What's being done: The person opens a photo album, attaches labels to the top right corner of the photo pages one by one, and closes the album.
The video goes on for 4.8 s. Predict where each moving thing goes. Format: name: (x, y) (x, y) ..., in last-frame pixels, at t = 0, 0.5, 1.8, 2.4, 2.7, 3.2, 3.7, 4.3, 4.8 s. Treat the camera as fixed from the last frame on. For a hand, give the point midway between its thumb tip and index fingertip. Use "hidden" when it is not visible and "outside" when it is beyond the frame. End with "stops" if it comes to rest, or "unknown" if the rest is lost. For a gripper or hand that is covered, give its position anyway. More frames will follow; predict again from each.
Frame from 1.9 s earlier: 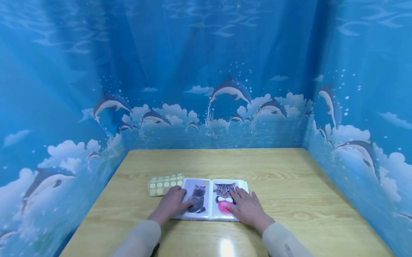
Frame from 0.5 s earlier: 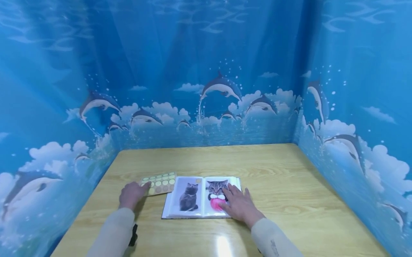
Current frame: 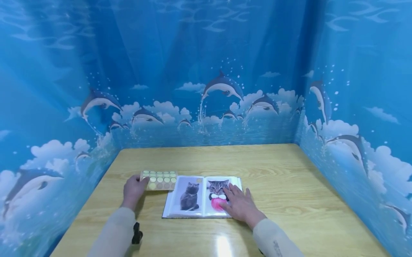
sheet of round gold stickers: (159, 181) (158, 174) (192, 169) (207, 174) (208, 173) (212, 171) (212, 171) (210, 172) (209, 174)
left hand: (143, 180) (144, 169) (180, 165) (193, 167) (193, 170) (196, 173) (204, 176) (205, 178) (204, 179)

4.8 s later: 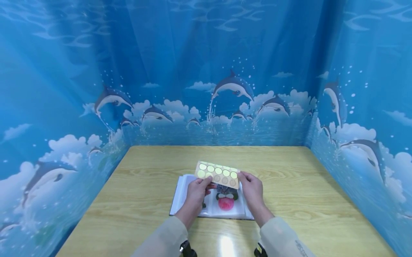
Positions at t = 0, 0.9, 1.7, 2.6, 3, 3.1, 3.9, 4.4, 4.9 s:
sheet of round gold stickers: (218, 174) (212, 172) (208, 172) (209, 173) (209, 173) (210, 173) (210, 173) (210, 173) (212, 176)
left hand: (212, 179) (215, 179) (218, 181) (218, 182) (219, 183) (219, 183) (219, 184) (219, 184) (214, 182)
right hand: (239, 173) (219, 180) (218, 182) (221, 183) (219, 184) (220, 185) (219, 186) (221, 186) (226, 183)

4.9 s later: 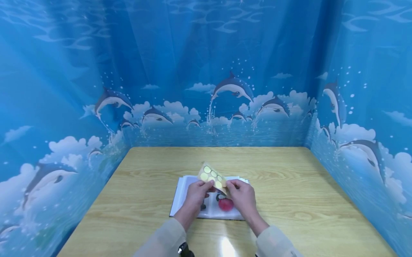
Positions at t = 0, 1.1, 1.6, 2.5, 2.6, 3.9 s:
sheet of round gold stickers: (212, 177) (172, 176) (158, 183) stops
round gold sticker: (219, 185) (233, 187) stops
left hand: (214, 183) (167, 178) (151, 184) (153, 181) (159, 180) (211, 191)
right hand: (226, 184) (235, 186) stops

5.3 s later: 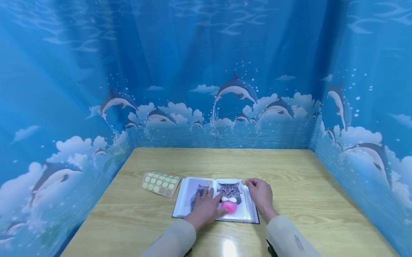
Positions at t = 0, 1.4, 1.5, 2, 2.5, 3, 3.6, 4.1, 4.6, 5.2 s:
right hand: (246, 181) (237, 183) (237, 185) (234, 188) stops

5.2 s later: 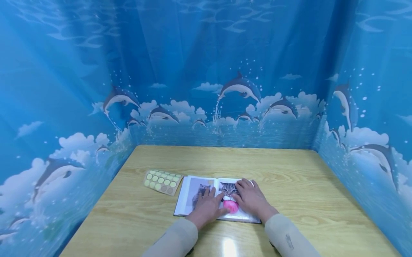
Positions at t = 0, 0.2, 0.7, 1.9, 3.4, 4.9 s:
right hand: (234, 189) (234, 190) (237, 190) (247, 193) (253, 200) unknown

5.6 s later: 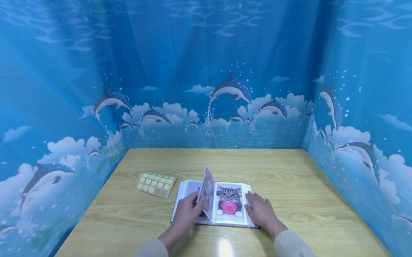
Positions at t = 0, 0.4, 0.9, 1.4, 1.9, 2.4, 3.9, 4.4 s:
left hand: (205, 199) (194, 200) (186, 203) (182, 208) (181, 211) (181, 213) (149, 182) (143, 179)

